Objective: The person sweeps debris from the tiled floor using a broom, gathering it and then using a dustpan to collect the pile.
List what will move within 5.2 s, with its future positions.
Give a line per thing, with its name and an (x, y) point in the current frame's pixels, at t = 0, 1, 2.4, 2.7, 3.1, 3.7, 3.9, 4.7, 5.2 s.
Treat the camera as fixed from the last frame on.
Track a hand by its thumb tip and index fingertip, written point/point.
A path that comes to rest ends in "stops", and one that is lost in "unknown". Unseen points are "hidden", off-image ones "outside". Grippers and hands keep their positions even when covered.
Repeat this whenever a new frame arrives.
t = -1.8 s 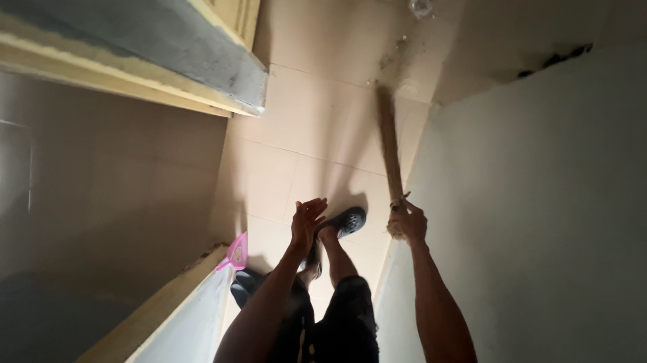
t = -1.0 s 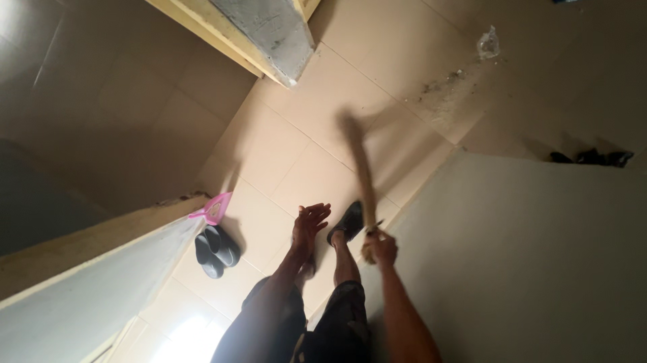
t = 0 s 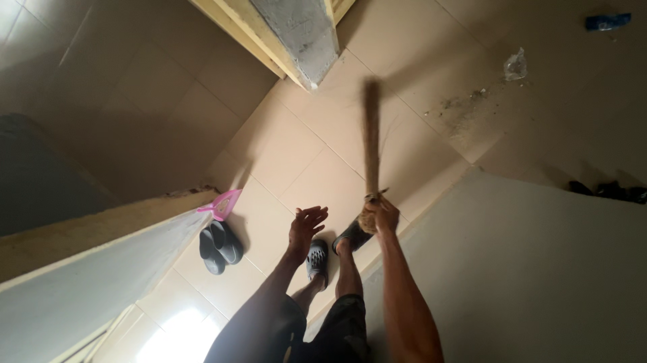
straw hand broom: (371, 156) (384, 182) (443, 145) (354, 149) (436, 140) (399, 138) (414, 118) (423, 88) (432, 80)
left hand: (297, 209)/(319, 208) (323, 201)/(344, 203) (336, 159)/(357, 163) (337, 142)/(357, 150) (333, 126)/(354, 135) (325, 121)/(346, 130) (323, 119)/(345, 128) (348, 90)/(369, 98) (365, 72)/(387, 81)
right hand: (364, 206)/(370, 197) (383, 244)/(388, 238) (419, 202)/(430, 195) (361, 197)/(366, 192) (412, 191)/(412, 193) (385, 192)/(396, 188) (387, 177)/(402, 168) (411, 146)/(413, 139) (417, 122)/(421, 120)

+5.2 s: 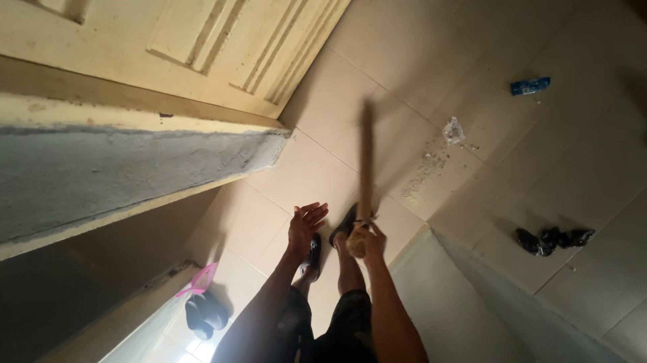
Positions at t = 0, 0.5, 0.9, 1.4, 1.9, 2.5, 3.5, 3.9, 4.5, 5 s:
straw hand broom: (366, 182) (318, 174) (374, 149) (359, 170) (353, 179) (349, 164) (326, 112) (377, 70) (361, 78) (352, 70)
left hand: (294, 207)/(318, 205) (295, 201)/(318, 197) (292, 197)/(316, 195) (305, 187)/(329, 186) (320, 184)/(343, 185) (309, 165)/(333, 167) (309, 94)/(333, 108) (299, 85)/(322, 98) (308, 66)/(333, 83) (307, 55)/(331, 74)
right hand: (354, 224)/(360, 218) (326, 214)/(328, 201) (363, 197)/(363, 188) (358, 223)/(364, 212) (359, 234)/(365, 218) (354, 213)/(357, 203) (322, 162)/(335, 155) (364, 112)/(362, 114) (349, 125)/(356, 120) (341, 115)/(344, 112)

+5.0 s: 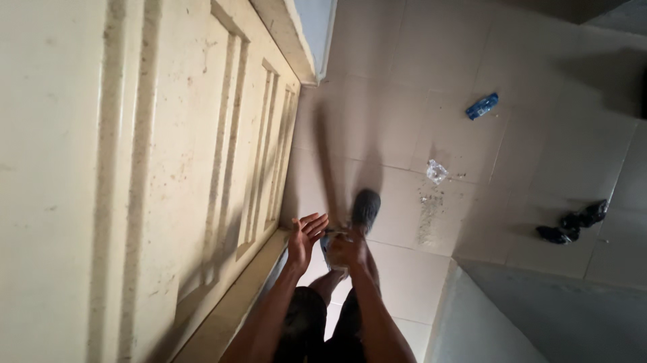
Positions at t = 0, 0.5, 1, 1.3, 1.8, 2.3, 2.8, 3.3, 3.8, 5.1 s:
straw hand broom: (330, 189) (348, 163) (374, 159) (347, 144) (405, 142) (370, 112) (342, 93) (406, 85) (392, 99) (366, 53)
left hand: (292, 220)/(317, 215) (297, 191)/(319, 189) (312, 154)/(334, 158) (326, 143)/(347, 148) (334, 123)/(354, 133) (336, 90)/(356, 107) (337, 72)/(356, 89) (334, 61)/(354, 81) (346, 46)/(364, 70) (369, 14)/(383, 39)
right hand: (338, 232)/(339, 225) (349, 208)/(342, 208) (374, 202)/(375, 196) (349, 197)/(350, 186) (387, 189)/(397, 182) (361, 159)/(366, 153) (344, 142)/(345, 137) (386, 128)/(384, 124) (376, 143)/(377, 137) (356, 105)/(359, 97)

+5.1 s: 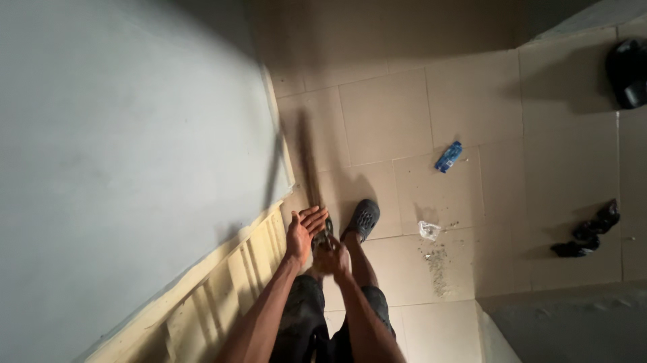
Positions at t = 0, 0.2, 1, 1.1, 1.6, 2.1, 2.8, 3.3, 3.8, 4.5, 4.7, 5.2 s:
straw hand broom: (313, 194) (330, 184) (348, 151) (367, 158) (314, 145) (402, 147) (440, 172) (382, 145) (402, 128) (447, 136) (416, 118) (463, 133)
left hand: (293, 212)/(316, 207) (287, 210)/(312, 205) (270, 206)/(295, 200) (273, 206)/(299, 199) (283, 195)/(309, 189) (296, 192)/(322, 190) (346, 176)/(366, 178) (355, 142)/(373, 153) (370, 107)/(383, 125) (378, 80)/(393, 101) (396, 93)/(410, 111) (413, 94)/(423, 113)
right hand: (320, 248)/(321, 234) (331, 233)/(334, 221) (338, 196)/(337, 189) (349, 206)/(353, 197) (323, 192)/(331, 181) (390, 199)/(386, 191) (412, 223)/(419, 213) (375, 194)/(375, 187) (372, 182)/(380, 173) (407, 169)/(418, 166) (391, 172)/(397, 166) (423, 170)/(431, 165)

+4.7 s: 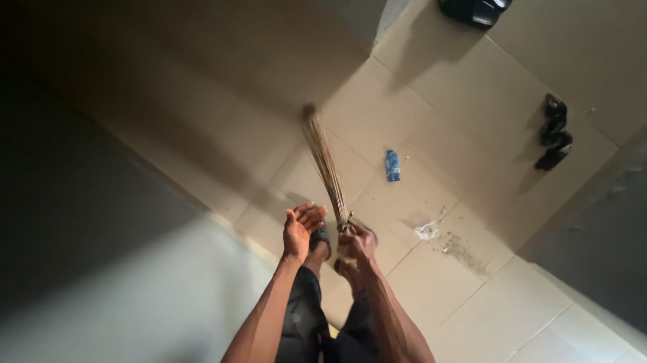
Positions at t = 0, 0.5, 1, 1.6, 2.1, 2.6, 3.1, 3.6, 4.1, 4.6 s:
straw hand broom: (332, 184) (371, 171) (371, 145) (326, 97) (326, 134) (380, 138) (401, 170) (369, 174) (393, 182) (412, 206)
left hand: (287, 211)/(312, 203) (299, 202)/(323, 196) (293, 149)/(317, 154) (278, 112)/(302, 123) (305, 118)/(324, 134) (312, 124)/(332, 141) (324, 129)/(340, 147) (343, 145)/(357, 162) (361, 166)/(373, 179) (368, 181)/(378, 193)
right hand: (345, 239)/(347, 227) (364, 223)/(369, 210) (348, 192)/(360, 185) (311, 145)/(319, 140) (308, 190)/(320, 183) (346, 190)/(355, 184) (374, 207)/(377, 204) (342, 220)/(354, 214) (364, 233)/(374, 223) (385, 248)/(395, 239)

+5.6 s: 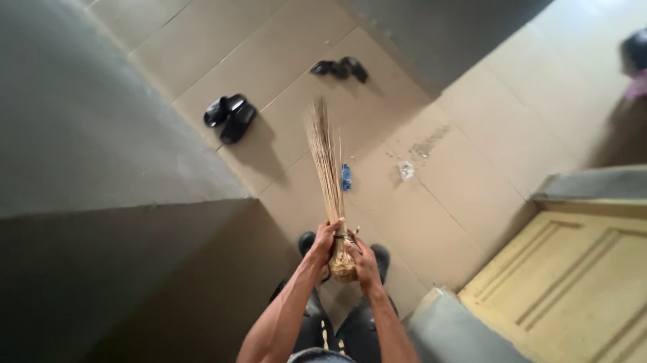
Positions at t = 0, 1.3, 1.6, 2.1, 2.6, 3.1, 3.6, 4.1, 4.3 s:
straw hand broom: (332, 192) (374, 253) (373, 225) (350, 184) (349, 167) (353, 168) (358, 156) (357, 161) (363, 166)
left hand: (342, 220)/(343, 223) (369, 282)/(365, 274) (359, 247)/(359, 241) (348, 204)/(348, 207) (347, 185)/(351, 194) (356, 185)/(354, 197) (358, 178)/(361, 188) (353, 187)/(354, 194) (355, 189)/(355, 196)
right hand: (348, 243)/(345, 235) (337, 311)/(363, 293) (328, 285)/(358, 263) (313, 220)/(337, 222) (332, 201)/(355, 198) (318, 200)/(347, 206) (353, 207)/(371, 200) (306, 214)/(353, 206) (317, 214)/(356, 211)

